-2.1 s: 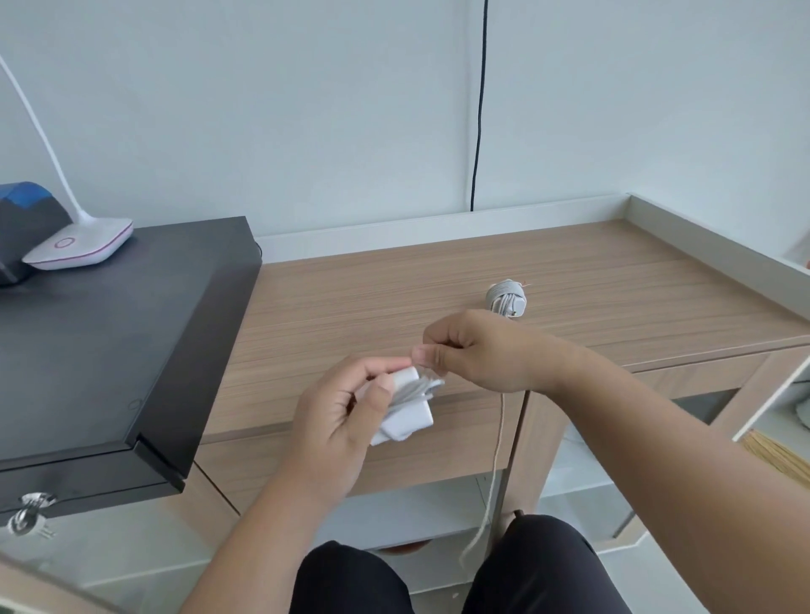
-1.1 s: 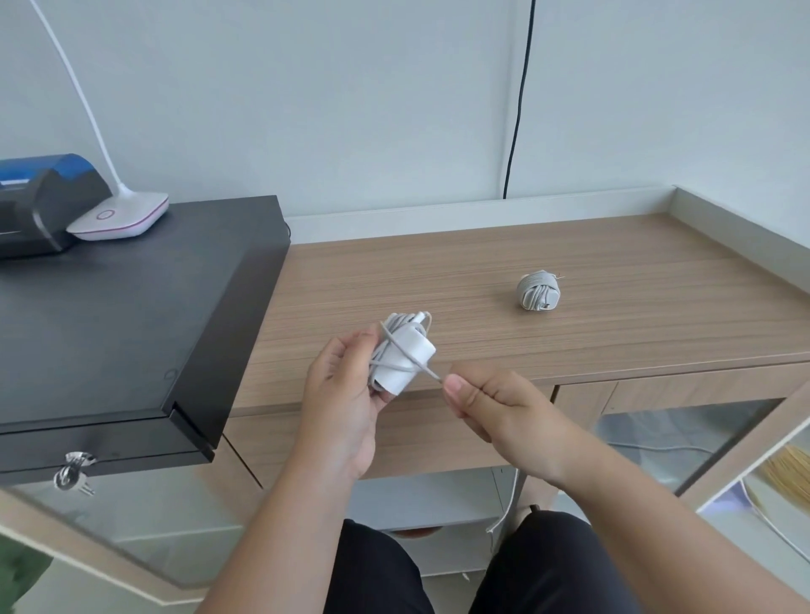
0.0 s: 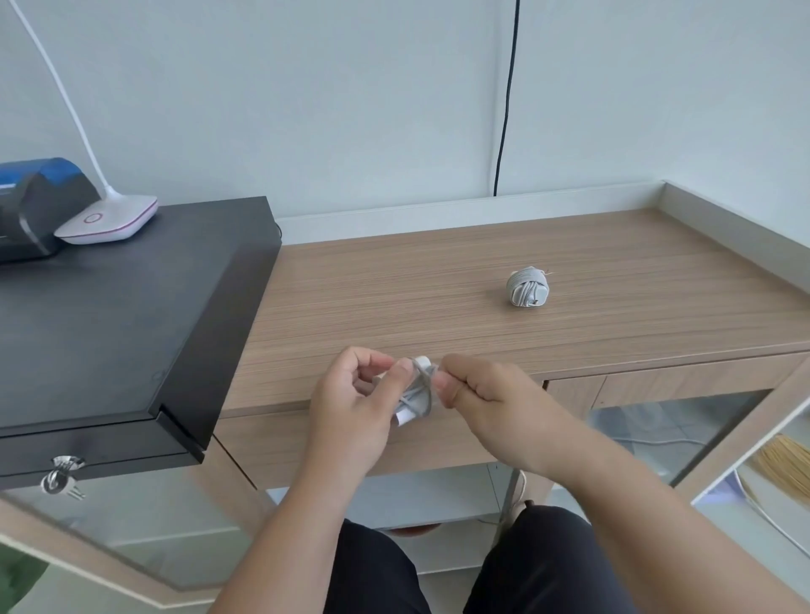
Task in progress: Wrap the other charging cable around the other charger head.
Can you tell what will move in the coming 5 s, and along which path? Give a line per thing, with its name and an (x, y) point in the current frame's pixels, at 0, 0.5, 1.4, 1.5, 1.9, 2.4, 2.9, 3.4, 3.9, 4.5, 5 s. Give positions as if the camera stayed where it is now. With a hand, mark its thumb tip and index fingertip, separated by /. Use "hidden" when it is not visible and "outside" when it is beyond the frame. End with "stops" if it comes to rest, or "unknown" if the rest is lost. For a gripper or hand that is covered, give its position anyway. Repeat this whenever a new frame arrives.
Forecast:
white charger with grey cable: (413, 390) (415, 378) (432, 452) (430, 444) (414, 422) (446, 490) (430, 475) (429, 435) (446, 497) (416, 491) (408, 450)
left hand: (409, 361)/(400, 366) (402, 348)/(413, 357) (439, 421)/(424, 426) (432, 411)/(414, 421) (395, 388)/(402, 396) (442, 438)/(455, 458) (428, 433)/(410, 442) (406, 398)/(399, 418) (448, 448)/(447, 468) (421, 442)/(388, 455) (386, 410)/(360, 441)
right hand: (433, 376)/(453, 409) (446, 403)/(449, 434) (457, 424)/(474, 466) (459, 438)/(470, 478) (446, 469)/(457, 504) (464, 440)/(480, 456) (458, 458)/(487, 486) (447, 483)/(468, 518) (460, 469)/(470, 489) (443, 467)/(465, 496) (422, 499)/(437, 535)

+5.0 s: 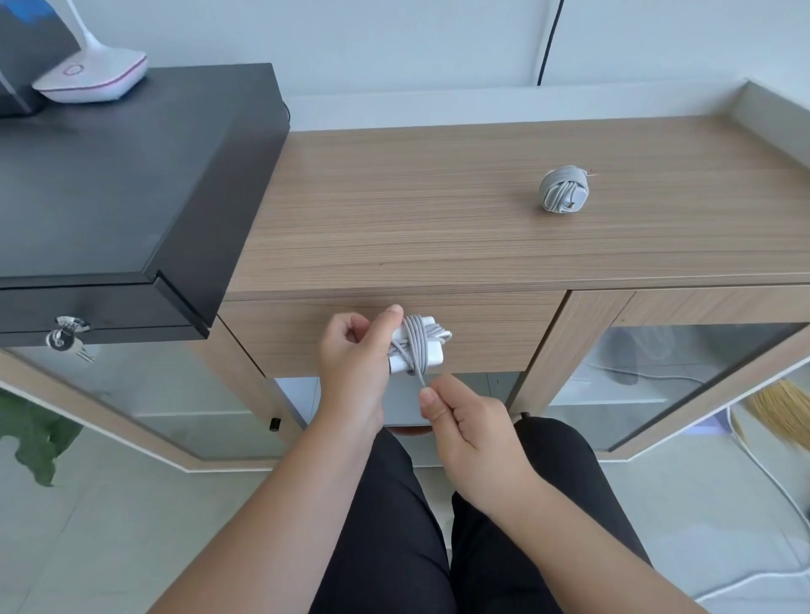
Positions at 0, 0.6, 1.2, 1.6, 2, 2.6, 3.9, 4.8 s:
white charger with grey cable: (416, 344) (445, 384) (437, 387) (444, 356) (444, 357) (456, 355) (446, 351) (450, 348)
left hand: (396, 305)/(367, 333) (444, 336)/(446, 354) (438, 344)/(405, 350) (437, 332)/(414, 340) (450, 354)/(464, 345) (476, 368)/(457, 318) (438, 329)/(430, 304) (446, 326)/(447, 304)
right hand: (427, 390)/(439, 424) (464, 383)/(475, 414) (452, 364)/(453, 368) (444, 357)/(452, 351) (461, 354)/(460, 345) (492, 338)/(483, 338) (490, 337)/(479, 319) (486, 361)/(471, 352)

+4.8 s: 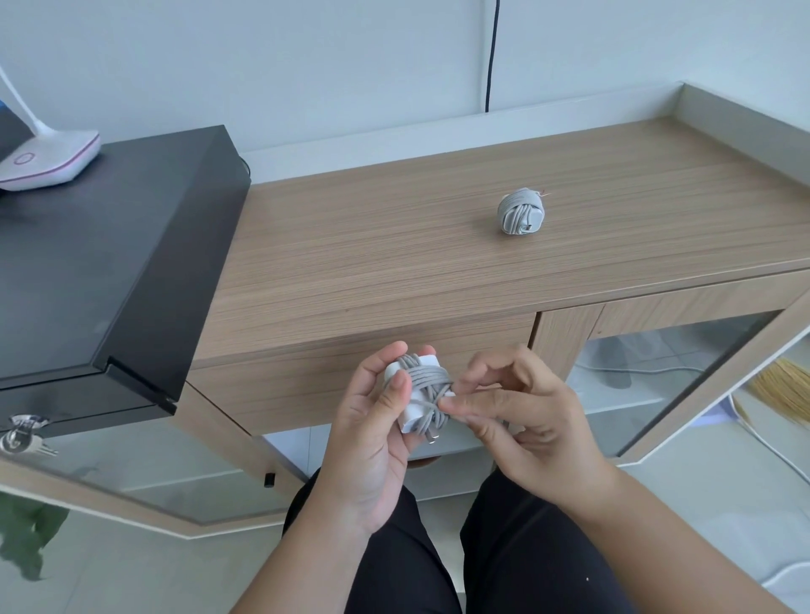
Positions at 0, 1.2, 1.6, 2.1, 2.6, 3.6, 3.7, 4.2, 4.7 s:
white charger with grey cable: (420, 395) (421, 414) (419, 403) (428, 410) (434, 423) (436, 451) (437, 448) (445, 421) (443, 428)
left hand: (412, 373)/(414, 349) (416, 388)/(432, 368) (418, 385)/(429, 357) (428, 391)/(446, 371) (433, 394)/(456, 381) (440, 414)/(463, 407) (440, 409)/(463, 402) (437, 388)/(461, 378) (435, 391)/(462, 380)
right hand: (458, 403)/(442, 395) (453, 418)/(447, 420) (446, 415)/(444, 413) (456, 423)/(457, 415) (456, 435)/(460, 428) (461, 446)/(465, 453) (463, 443)/(466, 448) (470, 417)/(474, 377) (465, 423)/(457, 406)

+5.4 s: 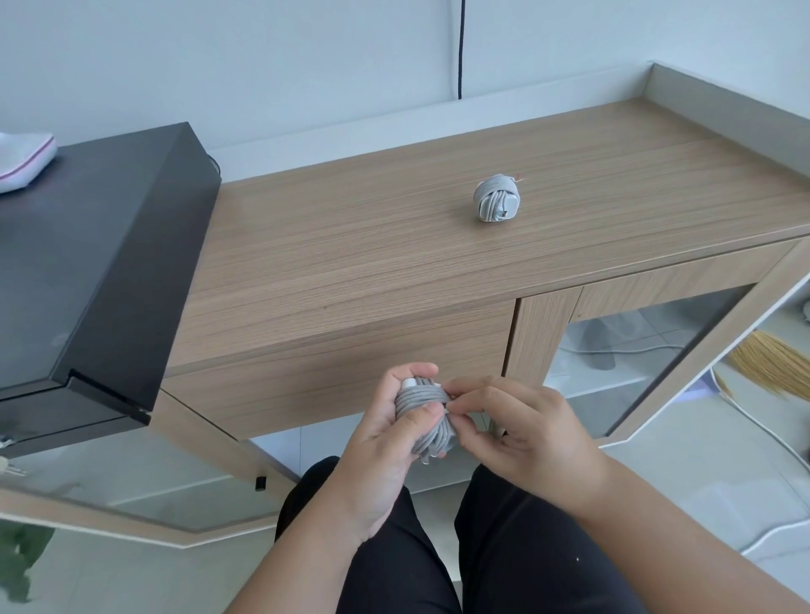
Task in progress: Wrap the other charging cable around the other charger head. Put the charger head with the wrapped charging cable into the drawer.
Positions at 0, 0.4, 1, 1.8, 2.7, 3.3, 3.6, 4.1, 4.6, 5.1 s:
white charger with grey cable: (424, 417) (421, 418) (419, 422) (426, 398) (419, 366) (398, 249) (395, 235) (395, 226) stops
white charger with grey cable: (496, 199) (496, 199) (496, 199) (496, 199) (496, 199) (496, 199) (496, 195) (451, 217) (444, 218) hidden
left hand: (437, 409)/(445, 375) (440, 412)/(433, 381) (418, 391)/(438, 393) (448, 421)/(421, 339) (443, 407)/(408, 321) (421, 285)/(400, 218) (393, 265)/(389, 204) (391, 247)/(382, 192) (382, 276)/(348, 216) (379, 401)/(389, 406)
right hand: (453, 409)/(455, 404) (451, 408)/(446, 393) (442, 412)/(435, 388) (453, 423)/(443, 370) (451, 401)/(444, 342) (466, 245)/(461, 203) (480, 210)/(495, 157) (438, 234)/(437, 183) (425, 231)/(429, 176) (406, 247)/(394, 205)

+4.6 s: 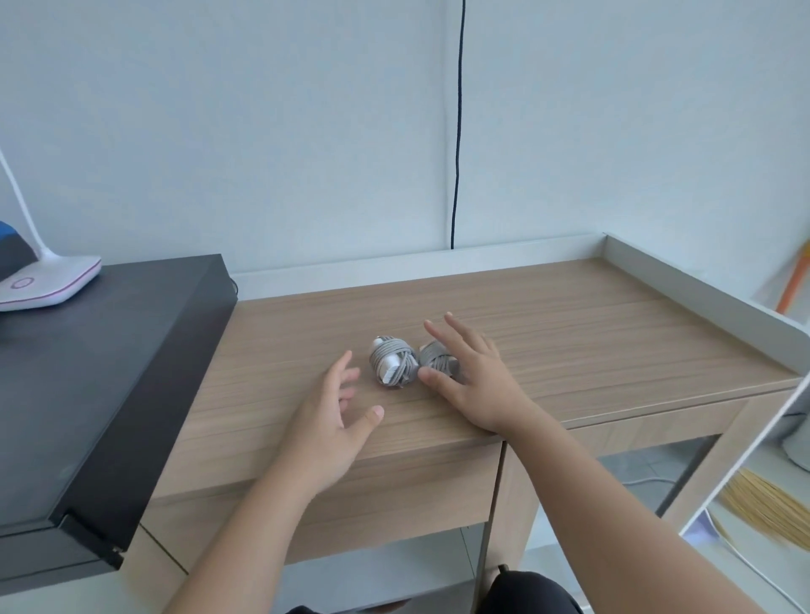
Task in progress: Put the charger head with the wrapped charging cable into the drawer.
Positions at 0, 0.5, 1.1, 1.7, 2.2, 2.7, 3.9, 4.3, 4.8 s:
white charger with grey cable: (392, 361) (392, 361) (392, 361) (392, 361) (392, 361) (391, 363) (357, 467) (366, 531) (371, 575)
white charger with grey cable: (438, 360) hidden hidden (425, 377) (425, 377) (437, 365) (431, 476) (431, 495) (435, 557)
wooden drawer with white interior: (335, 504) (335, 504) (337, 529) (326, 576) (330, 584) (339, 599) outside outside outside
left hand: (378, 409)/(352, 351) (361, 540)/(371, 545) (345, 551)/(348, 550) (356, 502)/(356, 478) (366, 547)/(366, 508) (394, 387)/(375, 329) (381, 512)/(350, 440) (379, 575)/(368, 492) outside/(396, 545)
right hand: (421, 370)/(426, 322) (403, 386)/(395, 345) (406, 390)/(397, 345) (408, 389)/(397, 345) (408, 392)/(399, 345) (417, 383)/(424, 325) (435, 492)/(420, 441) (445, 508)/(417, 462) (449, 571)/(415, 524)

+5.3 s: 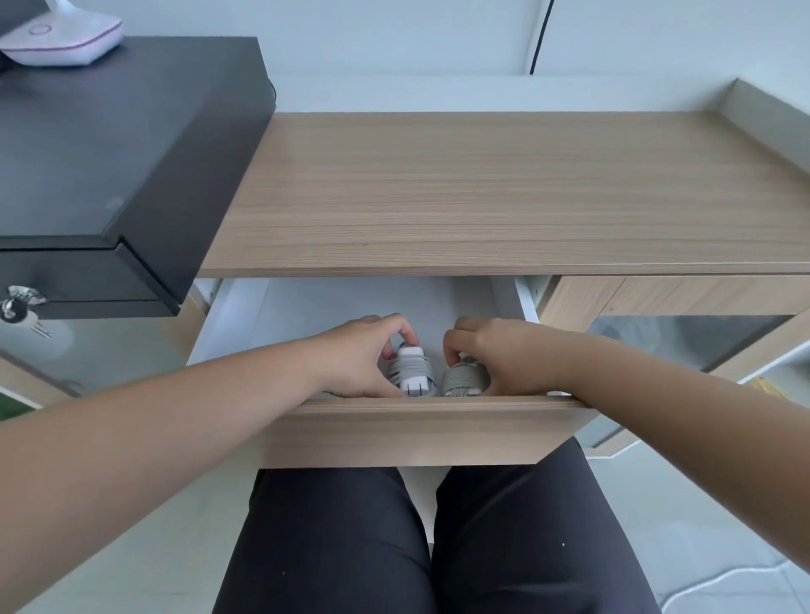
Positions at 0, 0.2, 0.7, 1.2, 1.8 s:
wooden drawer with white interior: (373, 433) (373, 433) (373, 433) (378, 372) (386, 319)
left hand: (410, 401)/(419, 344) (411, 398)/(413, 334) (372, 397)/(364, 348) (390, 333)/(362, 249) (360, 283)/(356, 245)
right hand: (473, 395)/(453, 361) (476, 397)/(448, 346) (489, 435)/(475, 329) (476, 347)/(496, 260) (500, 278)/(500, 258)

